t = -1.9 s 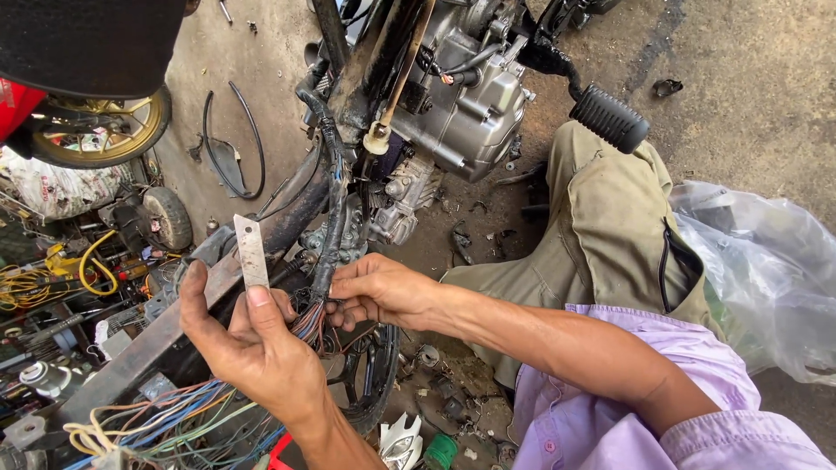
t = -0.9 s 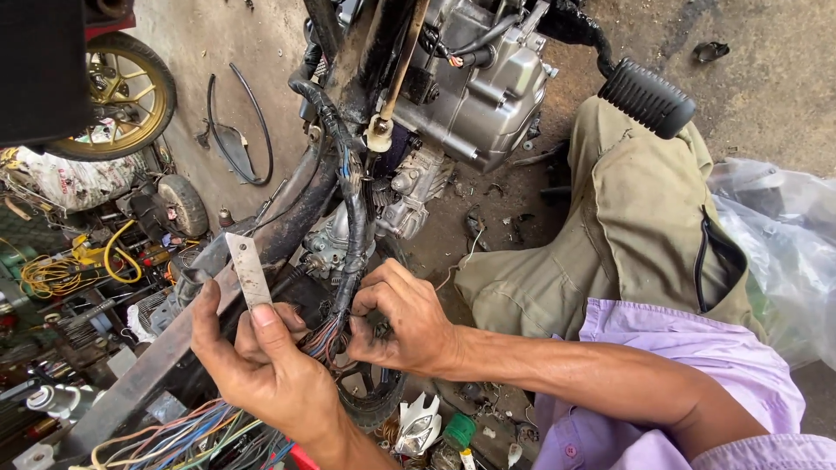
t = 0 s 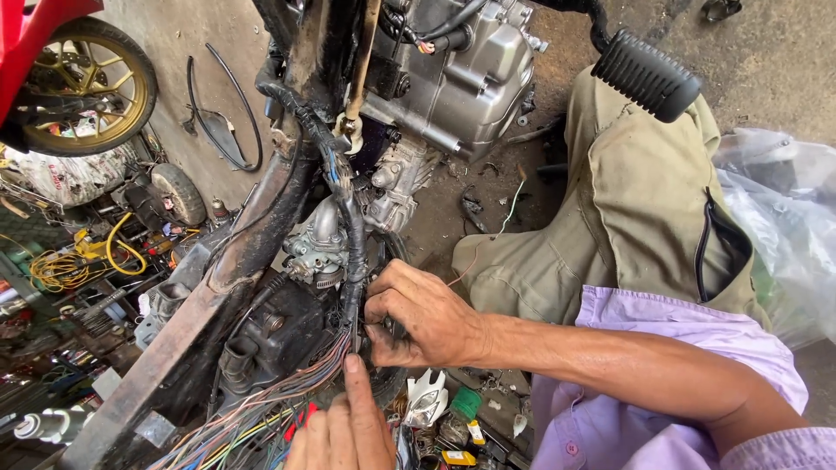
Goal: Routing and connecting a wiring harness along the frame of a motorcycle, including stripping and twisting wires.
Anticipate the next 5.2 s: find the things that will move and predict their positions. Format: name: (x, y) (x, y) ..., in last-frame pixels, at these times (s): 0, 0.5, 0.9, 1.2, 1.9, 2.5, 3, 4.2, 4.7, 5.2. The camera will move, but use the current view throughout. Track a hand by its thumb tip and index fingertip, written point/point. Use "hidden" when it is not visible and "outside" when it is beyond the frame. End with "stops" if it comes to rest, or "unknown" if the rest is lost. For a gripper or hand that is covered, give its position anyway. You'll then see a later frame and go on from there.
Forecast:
metal utility knife blade: (354, 345) (351, 339) (321, 306) (292, 274) (278, 260) (260, 270) (262, 272) (244, 290) (238, 285) (237, 295)
black taped wiring harness: (351, 298) (356, 289) (350, 287) (348, 285) (353, 288) (344, 297) (352, 295) (339, 302) stops
left hand: (363, 393)/(349, 362) (355, 384)/(348, 353) (316, 397)/(310, 374) (301, 315)/(274, 288) (276, 299)/(244, 269) (266, 312)/(234, 284) (266, 312)/(231, 287) (259, 330)/(217, 310) (248, 323)/(219, 298) (257, 337)/(222, 318)
right hand: (368, 332)/(371, 317) (370, 331)/(377, 310) (375, 322)/(378, 308) (365, 323)/(367, 290) (367, 329)/(372, 309) (360, 330)/(360, 313) (367, 318)/(374, 306) (355, 314)/(363, 303) (367, 332)/(357, 299) (359, 321)/(353, 307)

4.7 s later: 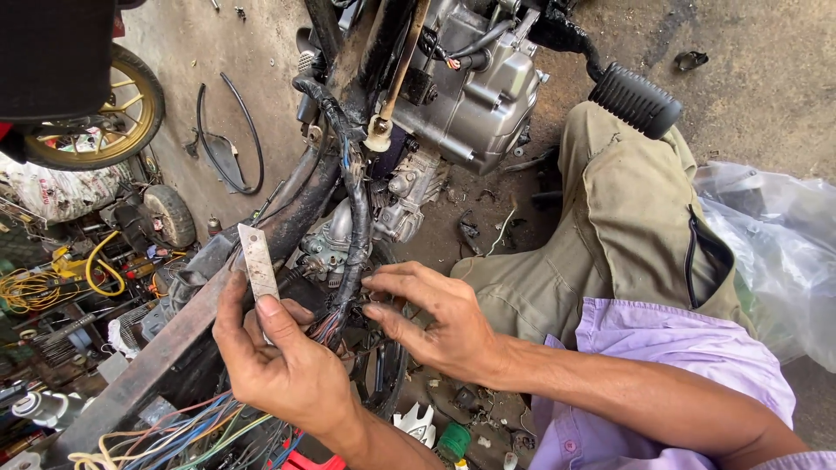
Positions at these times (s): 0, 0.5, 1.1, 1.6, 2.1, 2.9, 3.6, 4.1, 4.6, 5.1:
metal utility knife blade: (257, 264) (257, 273) (257, 269) (258, 266) (257, 267) (229, 281) (326, 308) (329, 303) (332, 305) (338, 314)
black taped wiring harness: (346, 287) (348, 287) (356, 287) (355, 287) (350, 288) (330, 281) (351, 290) stops
left hand: (264, 301)/(239, 275) (272, 314)/(241, 293) (268, 306)/(234, 283) (265, 301)/(238, 279) (266, 307)/(233, 282) (241, 322)/(205, 292) (320, 351)/(303, 319) (322, 347)/(310, 314) (333, 361)/(317, 319) (334, 371)/(325, 333)
right hand: (376, 317)/(368, 285) (368, 308)/(364, 291) (378, 315)/(380, 294) (371, 330)/(374, 295) (370, 310)/(375, 302) (334, 253)/(362, 267) (334, 261)/(373, 270) (336, 260)/(374, 272) stops

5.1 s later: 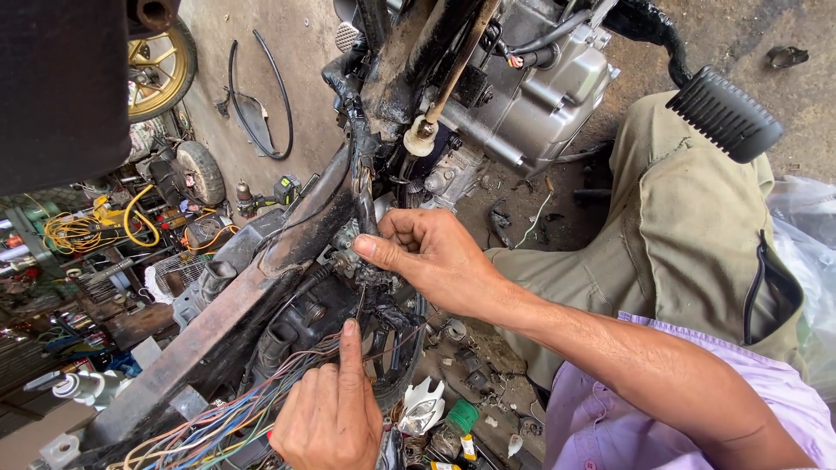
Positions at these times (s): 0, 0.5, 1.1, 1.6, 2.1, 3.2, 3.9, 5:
metal utility knife blade: (359, 305) (361, 323) (359, 313) (361, 312) hidden (286, 245) (240, 250) (240, 230)
black taped wiring harness: (375, 282) (379, 281) (374, 287) (371, 285) (375, 276) (368, 264) (343, 268) (333, 259)
left hand: (354, 361)/(347, 324) (358, 377)/(351, 340) (355, 360)/(345, 328) (356, 363)/(348, 329) (323, 415)/(305, 380) (307, 281)/(276, 260) (255, 283)/(226, 252) (245, 262)/(227, 233)
right hand: (361, 248)/(396, 268) (365, 246)/(393, 269) (367, 253)/(397, 278) (365, 252)/(399, 276) (377, 244)/(380, 256) (373, 278)/(356, 242) (358, 282)/(340, 239) (362, 256)/(351, 258)

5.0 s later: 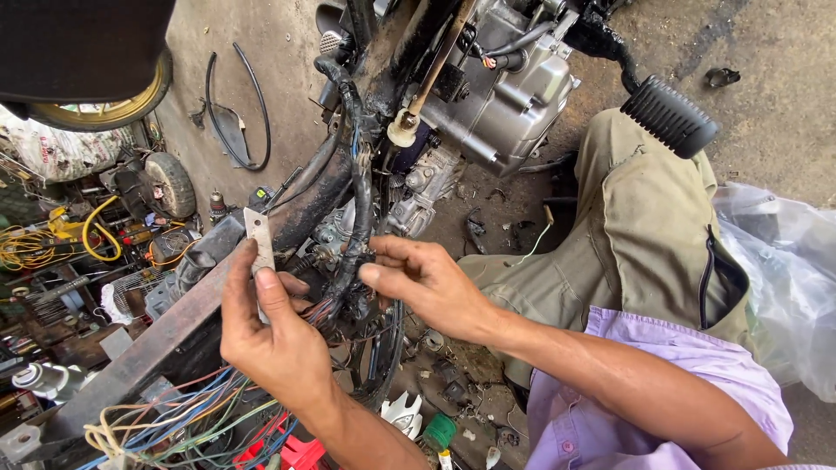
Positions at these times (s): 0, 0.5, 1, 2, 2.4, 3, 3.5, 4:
metal utility knife blade: (260, 243) (289, 257) (347, 284) (355, 286) (327, 334) (306, 235) (303, 246) (299, 245)
black taped wiring harness: (345, 274) (341, 276) (365, 275) (366, 275) (365, 271) (368, 274) (358, 280) (367, 284)
left hand: (263, 274)/(247, 246) (302, 297)/(276, 265) (347, 318)/(331, 288) (357, 336)/(345, 299) (335, 353)/(321, 332) (325, 283)/(308, 242) (323, 291)/(309, 256) (310, 281)/(294, 247)
right hand: (373, 272)/(362, 274) (369, 274)/(370, 271) (360, 226)/(366, 239) (349, 232)/(377, 245) (361, 221)/(368, 241) (383, 288)/(395, 283) (378, 292)/(391, 289) (392, 277)/(382, 286)

